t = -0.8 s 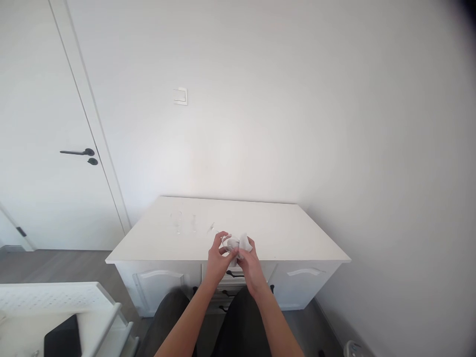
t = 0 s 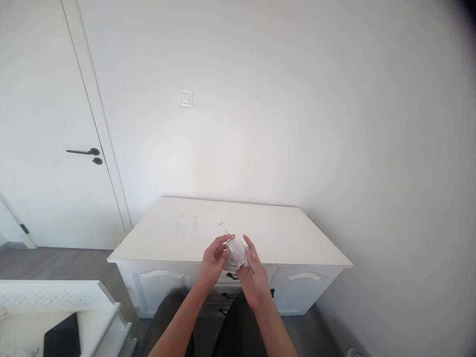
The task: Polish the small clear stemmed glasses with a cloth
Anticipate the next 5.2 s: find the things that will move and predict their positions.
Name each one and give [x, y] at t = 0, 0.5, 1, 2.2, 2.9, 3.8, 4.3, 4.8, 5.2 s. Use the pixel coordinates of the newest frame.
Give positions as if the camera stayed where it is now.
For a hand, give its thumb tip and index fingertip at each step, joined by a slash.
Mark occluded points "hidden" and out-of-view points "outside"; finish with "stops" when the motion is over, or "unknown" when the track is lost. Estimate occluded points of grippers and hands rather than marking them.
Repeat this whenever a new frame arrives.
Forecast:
light grey cloth: [237, 255] [250, 257] [241, 259] [251, 274] [246, 261] [212, 298] [218, 301] [200, 289] [220, 255]
small clear stemmed glass: [231, 247] [242, 247] [233, 263] [242, 281] [238, 270] [209, 299] [207, 293] [189, 289] [207, 258]
left hand: [231, 248]/[233, 239] [227, 252]/[226, 242] [228, 269]/[225, 277] [238, 287]/[227, 305] [232, 278]/[219, 294] [203, 311]/[196, 315] [203, 291]/[196, 297] [193, 294]/[185, 294] [199, 265]/[186, 276]
right hand: [251, 249]/[245, 237] [254, 251]/[255, 243] [242, 258]/[236, 246] [259, 257]/[249, 261] [259, 248]/[255, 243] [219, 306]/[208, 310] [218, 291]/[214, 279] [209, 284]/[201, 285] [231, 253]/[227, 245]

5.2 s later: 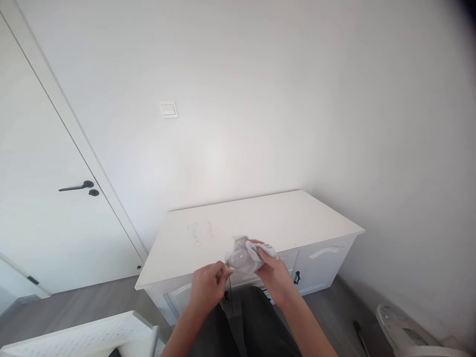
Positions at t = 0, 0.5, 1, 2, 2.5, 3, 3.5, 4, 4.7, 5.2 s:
light grey cloth: [249, 256] [247, 258] [234, 253] [243, 266] [246, 269] [235, 271] [244, 265] [245, 269] [238, 274] [226, 280]
small clear stemmed glass: [237, 262] [242, 271] [229, 262] [237, 276] [239, 279] [232, 282] [238, 274] [239, 279] [236, 262] [221, 274]
left hand: [231, 271]/[222, 285] [250, 281]/[244, 297] [238, 269]/[234, 281] [234, 281]/[236, 304] [239, 287]/[240, 309] [240, 284]/[237, 299] [243, 285]/[241, 305] [242, 290]/[238, 308] [224, 274]/[221, 263] [228, 260]/[224, 263]
right hand: [260, 250]/[253, 244] [245, 256]/[248, 240] [231, 253]/[234, 241] [247, 253]/[239, 254] [242, 259]/[239, 260] [230, 267]/[232, 268] [239, 260]/[240, 255] [237, 268]/[238, 265] [231, 274]/[234, 262] [222, 290]/[221, 276]

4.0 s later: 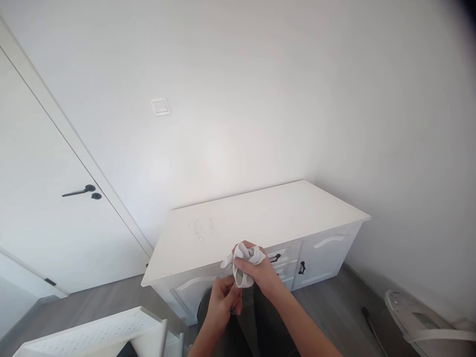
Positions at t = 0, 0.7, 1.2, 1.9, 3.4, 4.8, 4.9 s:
light grey cloth: [243, 262] [237, 267] [226, 273] [237, 288] [245, 276] [240, 266] [238, 273]
small clear stemmed glass: [238, 272] [235, 255] [220, 268] [227, 273] [229, 266] [230, 259] [228, 260]
left hand: [241, 282]/[239, 300] [223, 267]/[220, 256] [226, 254]/[223, 256] [225, 253]/[228, 261] [234, 254]/[232, 250] [237, 248]/[236, 249] [234, 247]/[234, 249]
right hand: [235, 261]/[236, 258] [230, 267]/[233, 255] [222, 283]/[221, 269] [227, 290]/[222, 278] [238, 260]/[244, 267] [236, 275]/[233, 257] [235, 274]/[230, 260]

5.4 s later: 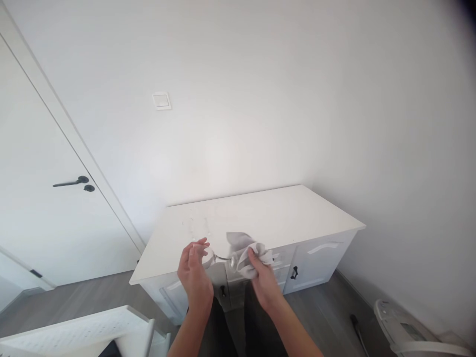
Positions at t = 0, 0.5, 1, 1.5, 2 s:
light grey cloth: [247, 255] [256, 255] [263, 255] [240, 300] [253, 285]
small clear stemmed glass: [222, 259] [227, 253] [225, 258] [225, 295] [208, 278]
left hand: [197, 249]/[204, 248] [222, 253]/[219, 243] [229, 262]/[222, 243] [227, 298]/[236, 272] [209, 277]/[206, 262]

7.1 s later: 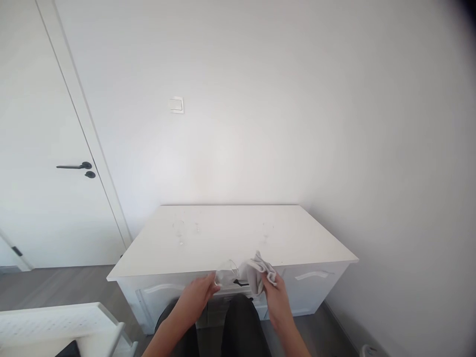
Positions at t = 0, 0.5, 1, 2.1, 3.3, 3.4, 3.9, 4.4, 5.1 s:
light grey cloth: [257, 274] [247, 295] [235, 321] [232, 298] [234, 305] [227, 313] [241, 289] [229, 308] [228, 285]
small clear stemmed glass: [225, 275] [214, 308] hidden [218, 292] [217, 305] [213, 305] [225, 293] [215, 307] [215, 289]
left hand: [217, 284]/[215, 288] [202, 315]/[204, 313] unknown

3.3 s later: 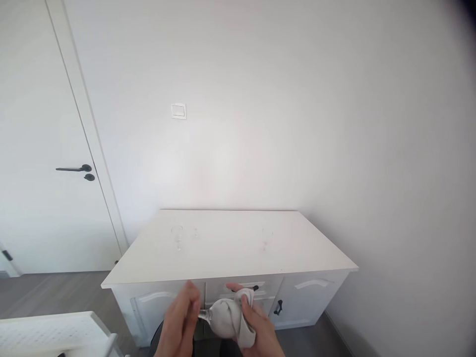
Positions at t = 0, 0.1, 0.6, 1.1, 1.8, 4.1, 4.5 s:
light grey cloth: [234, 317] [227, 326] [241, 300] [229, 320] [228, 296] [210, 288] [207, 280]
small clear stemmed glass: [216, 316] [213, 317] [225, 304] [214, 319] [214, 300] [199, 291] [200, 283]
left hand: [200, 299]/[197, 310] [200, 282]/[196, 298] [213, 303]/[206, 311] [198, 295]/[192, 312] [197, 293]/[191, 309] unknown
right hand: [245, 297]/[228, 289] [226, 333]/[216, 319] [248, 285]/[239, 283] [227, 349]/[218, 306] [232, 303]/[227, 283] [206, 284]/[205, 270] [220, 256]/[207, 260]

